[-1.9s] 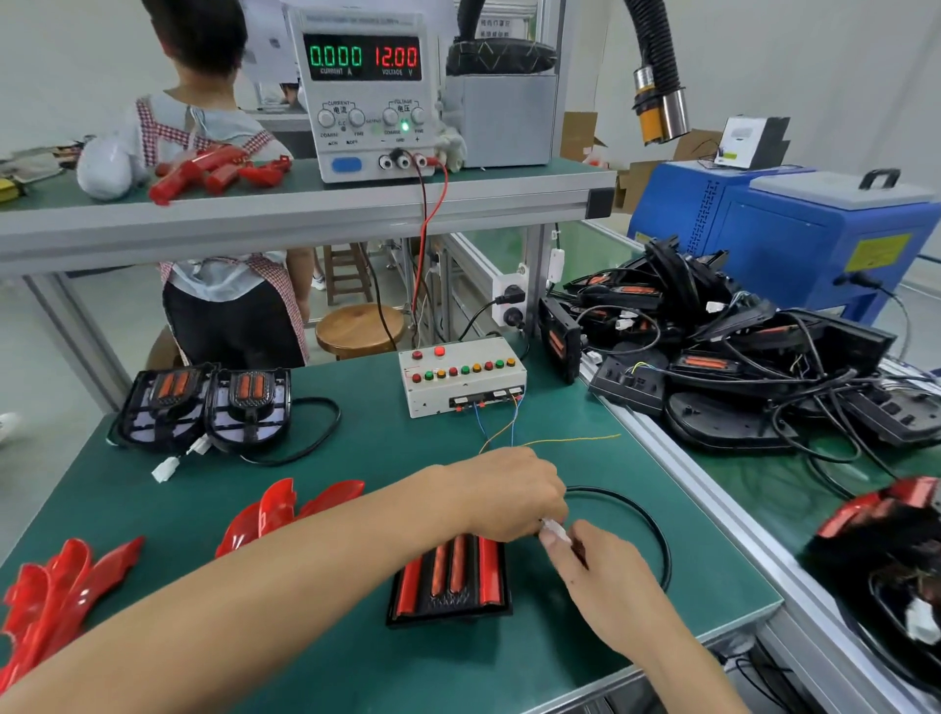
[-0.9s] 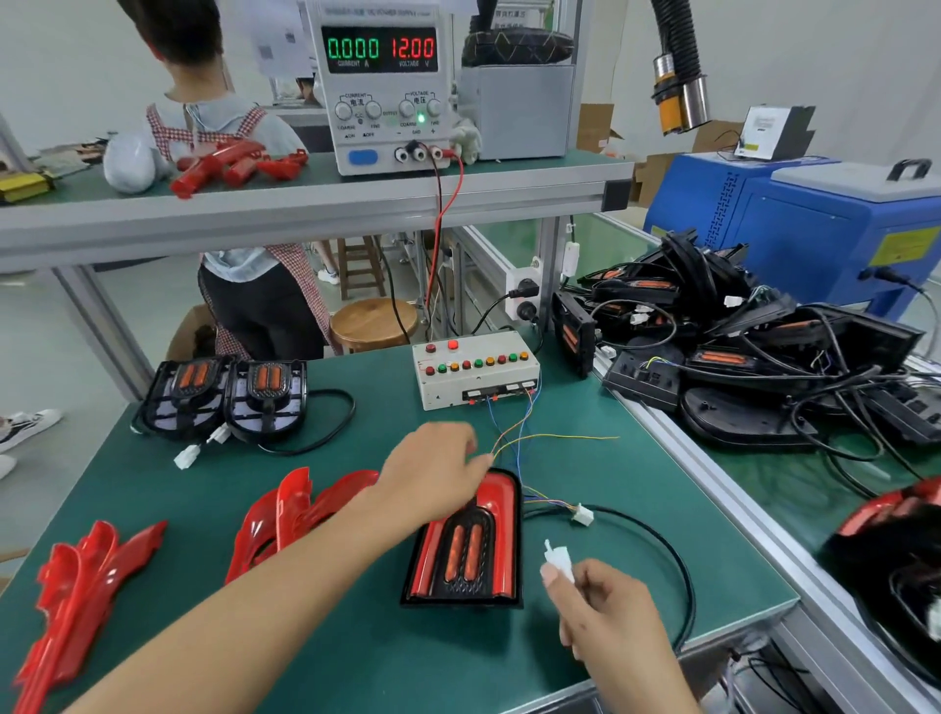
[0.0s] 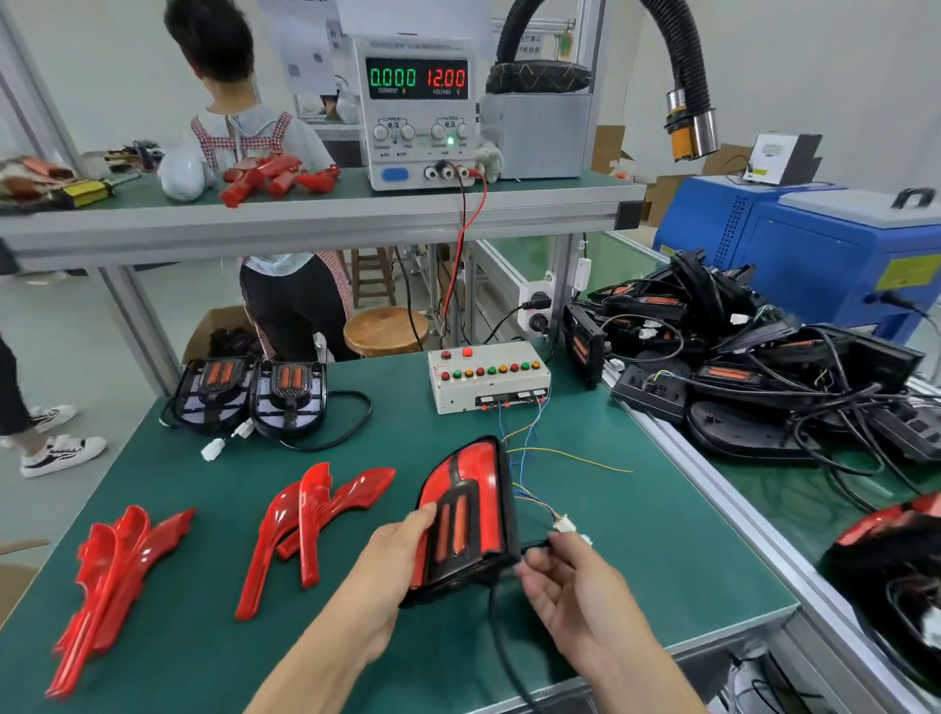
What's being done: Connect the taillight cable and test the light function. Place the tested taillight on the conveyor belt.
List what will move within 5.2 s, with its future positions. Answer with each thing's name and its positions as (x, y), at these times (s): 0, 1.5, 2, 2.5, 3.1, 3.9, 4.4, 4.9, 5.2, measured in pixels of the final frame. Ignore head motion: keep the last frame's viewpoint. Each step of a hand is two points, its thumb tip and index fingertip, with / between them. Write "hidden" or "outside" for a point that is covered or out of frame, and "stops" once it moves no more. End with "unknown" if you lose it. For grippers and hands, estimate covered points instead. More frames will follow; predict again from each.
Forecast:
assembled red and black taillight with cable: (463, 518) (480, 569) (610, 530) (917, 543) outside outside outside outside outside
left hand: (435, 506)/(468, 537) (455, 548)/(470, 537) (576, 503)/(596, 508) (798, 468)/(756, 442) outside outside outside outside outside
right hand: (544, 535)/(537, 546) (532, 529)/(519, 556) (673, 512)/(627, 537) (938, 597)/(843, 550) outside outside outside outside outside

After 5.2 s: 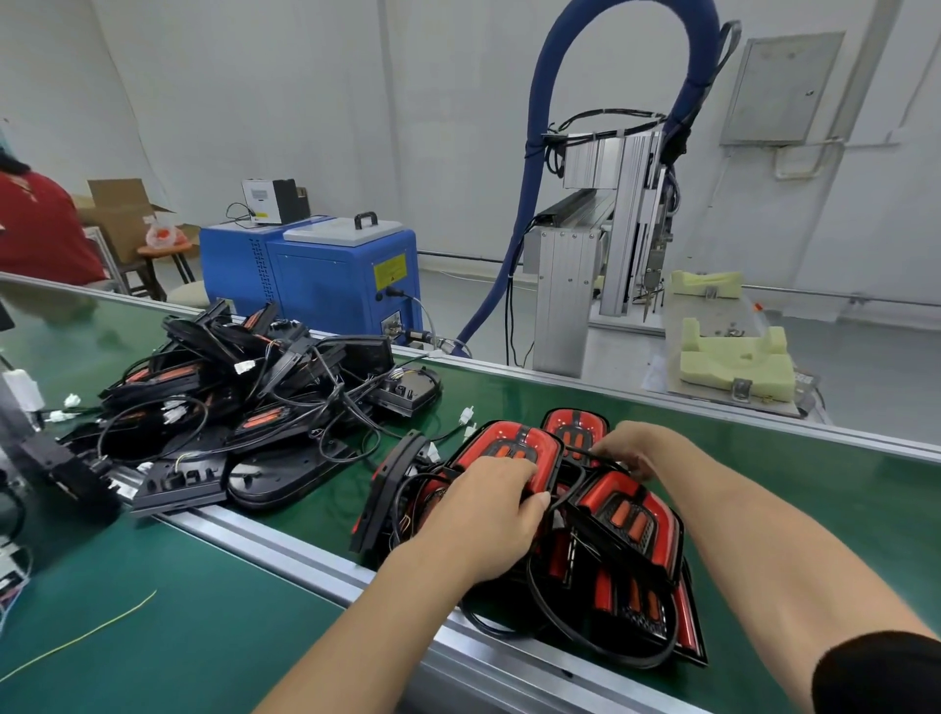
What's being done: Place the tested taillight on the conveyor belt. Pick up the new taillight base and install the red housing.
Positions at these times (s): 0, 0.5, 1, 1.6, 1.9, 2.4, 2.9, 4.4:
assembled red and black taillight with cable: (575, 434) (577, 437) (563, 456) hidden hidden hidden hidden hidden
left hand: (544, 488)/(527, 485) (520, 494)/(521, 460) (252, 578)/(275, 554) outside outside outside outside outside
right hand: (588, 466)/(597, 470) (577, 417)/(607, 419) (292, 395)/(303, 368) outside outside outside outside outside

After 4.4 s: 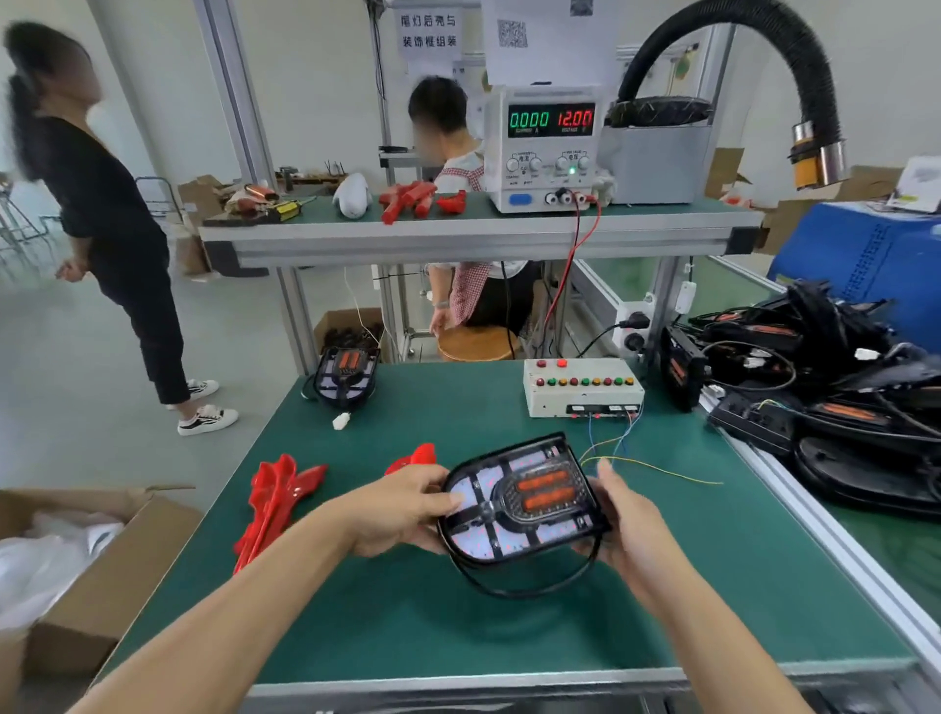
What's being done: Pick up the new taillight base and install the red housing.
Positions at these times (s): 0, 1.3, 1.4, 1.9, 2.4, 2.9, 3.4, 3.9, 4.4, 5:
black taillight base with cable: (522, 501) (530, 575) (531, 575) (530, 574) (526, 579) (526, 579) (536, 574) (533, 569) stops
curved red housing piece: hidden (467, 461) (459, 451) (465, 467) (499, 511) (516, 500) (520, 534) (518, 527) (517, 523) (524, 521)
left hand: (464, 501)/(474, 500) (458, 470)/(463, 434) (456, 459)/(455, 414) (462, 459)/(436, 435) (502, 492)/(461, 460) (479, 492)/(469, 479) (472, 524)/(470, 557) (487, 518)/(491, 510) (499, 517)/(491, 502) (500, 519)/(492, 503)
right hand: (594, 463)/(560, 491) (579, 537)/(591, 576) (580, 538)/(594, 579) (589, 529)/(597, 524) (521, 539)/(519, 522) (540, 517)/(532, 508) (546, 535)/(532, 515) (558, 532)/(535, 504) (555, 529)/(535, 505) (566, 532)/(551, 500)

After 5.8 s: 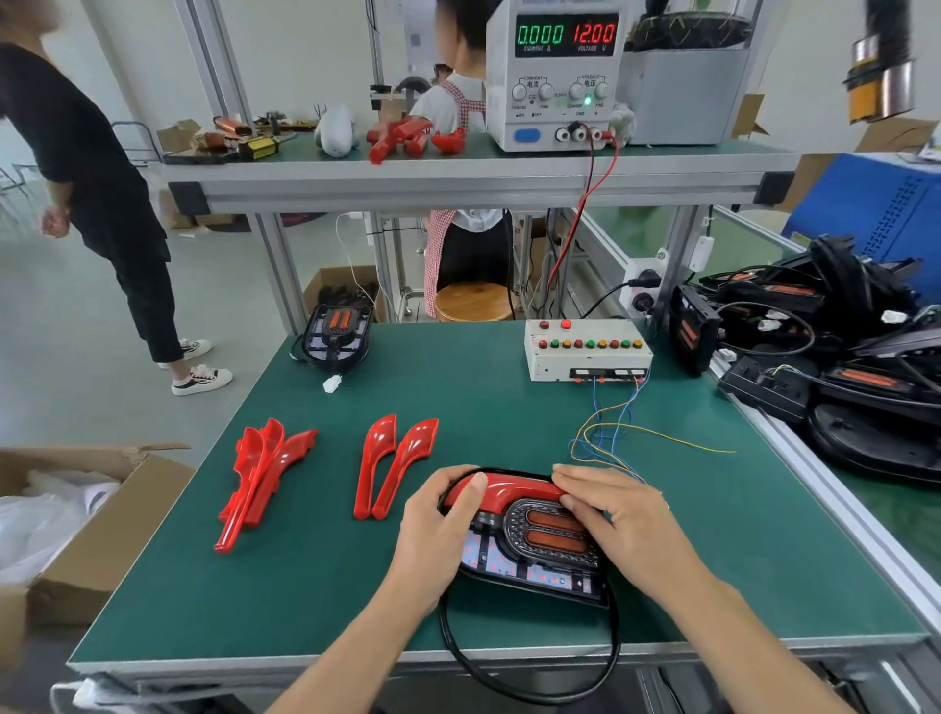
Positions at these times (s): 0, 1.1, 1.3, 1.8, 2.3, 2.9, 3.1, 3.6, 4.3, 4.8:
black taillight base with cable: (529, 534) (524, 535) (521, 536) (520, 537) (527, 534) (523, 525) (521, 532) (527, 522) (529, 520) (527, 513)
curved red housing piece: (518, 489) (517, 488) (514, 489) (516, 492) (522, 490) (524, 472) (525, 477) (534, 479) (550, 480) (549, 473)
left hand: (486, 477)/(490, 470) (490, 490)/(483, 467) (489, 490)/(483, 472) (475, 476)/(485, 483) (476, 463)/(485, 500) (479, 439)/(487, 456) (486, 447)/(499, 464) (495, 430)/(507, 450) (492, 438)/(506, 455) (467, 415)/(471, 442)
right hand: (565, 502)/(550, 478) (574, 483)/(561, 477) (572, 484)/(560, 475) (564, 481)/(553, 473) (569, 476)/(558, 470) (503, 463)/(525, 483) (503, 468)/(536, 496) (503, 435)/(509, 472) (539, 467)/(522, 476) (547, 471)/(535, 494)

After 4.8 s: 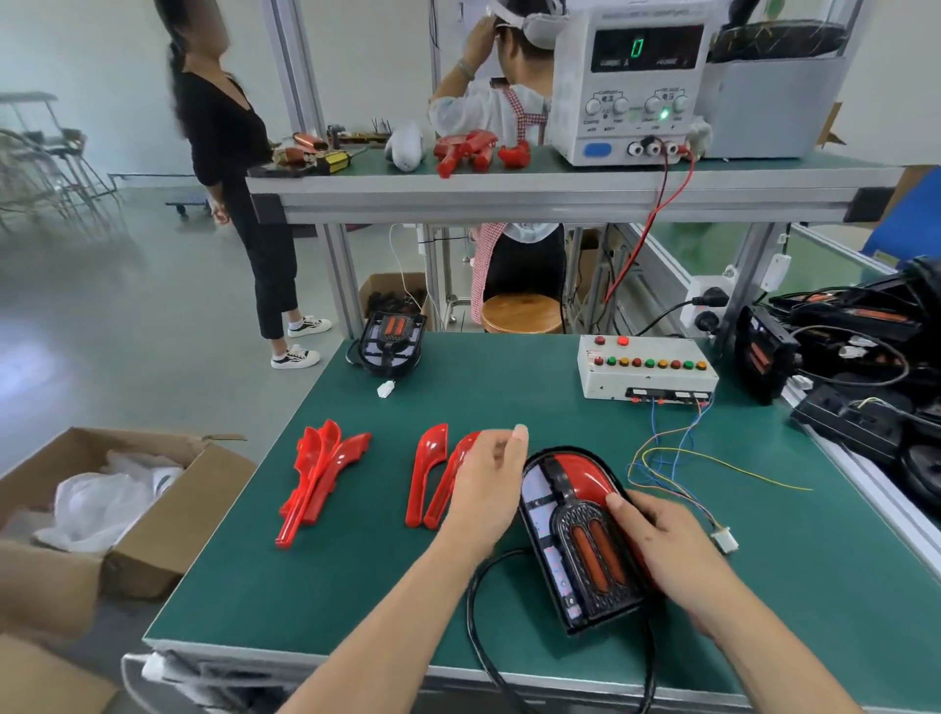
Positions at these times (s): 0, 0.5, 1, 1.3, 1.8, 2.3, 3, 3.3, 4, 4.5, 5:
black taillight base with cable: (584, 539) (577, 538) (574, 537) (577, 536) (571, 516) (571, 515) (573, 515) (572, 514) (590, 536) (593, 526) (593, 528)
curved red housing piece: (606, 498) (600, 501) (598, 503) (599, 504) (598, 488) (601, 485) (606, 483) (604, 482) (629, 527) stops
curved red housing piece: (312, 477) (312, 461) (311, 450) (444, 448) (540, 478) (544, 483) (548, 479) (549, 476) (567, 490) stops
left hand: (522, 432)/(525, 459) (315, 476)/(276, 487) (320, 460)/(309, 483) (442, 450)/(441, 489) (562, 500)/(529, 478) (552, 545)/(514, 505) unknown
right hand: (604, 495)/(591, 518) (590, 495)/(596, 530) (590, 493)/(603, 533) (596, 493)/(615, 535) (600, 488)/(587, 508) (606, 492)/(590, 507) (612, 498)/(593, 500) (610, 499)/(592, 499) (563, 431)/(560, 437) (583, 426)/(582, 436) (579, 427)/(585, 433)

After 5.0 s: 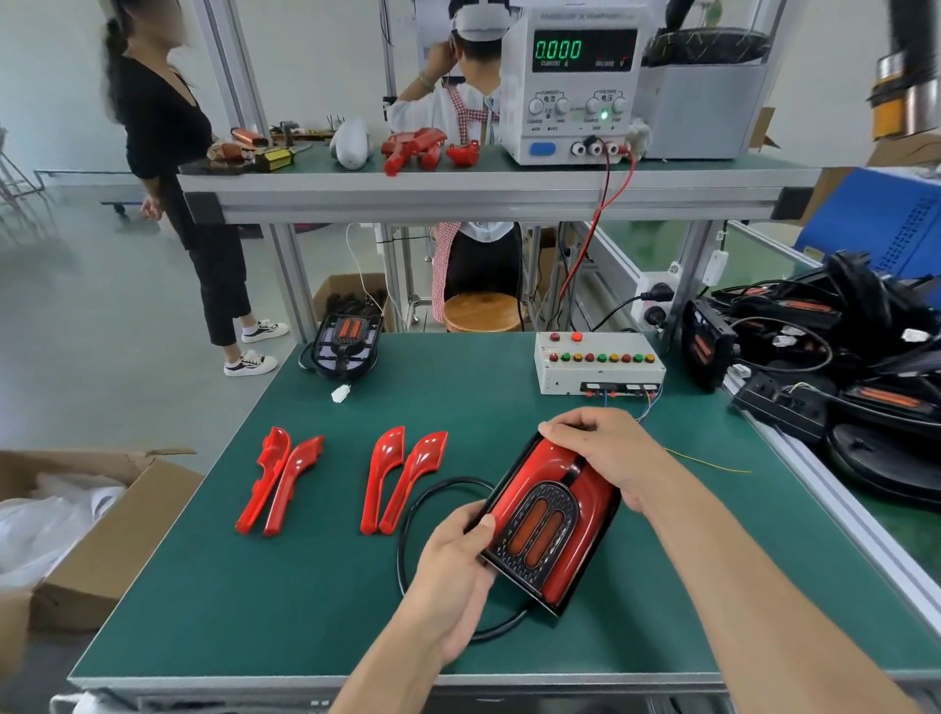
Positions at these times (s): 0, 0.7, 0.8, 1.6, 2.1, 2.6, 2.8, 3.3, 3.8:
left hand: (488, 522)/(510, 512) (485, 519)/(506, 512) (485, 517)/(505, 512) (499, 452)/(505, 489) (506, 449)/(495, 507) (535, 461)/(494, 509) (530, 461)/(494, 510) (514, 477)/(499, 516) (503, 529)/(509, 542)
right hand: (534, 424)/(540, 429) (530, 424)/(537, 428) (530, 425)/(536, 429) (521, 430)/(527, 437) (529, 440)/(530, 424) (540, 436)/(534, 450) (535, 437)/(530, 447) (554, 432)/(549, 449) (559, 429)/(556, 449)

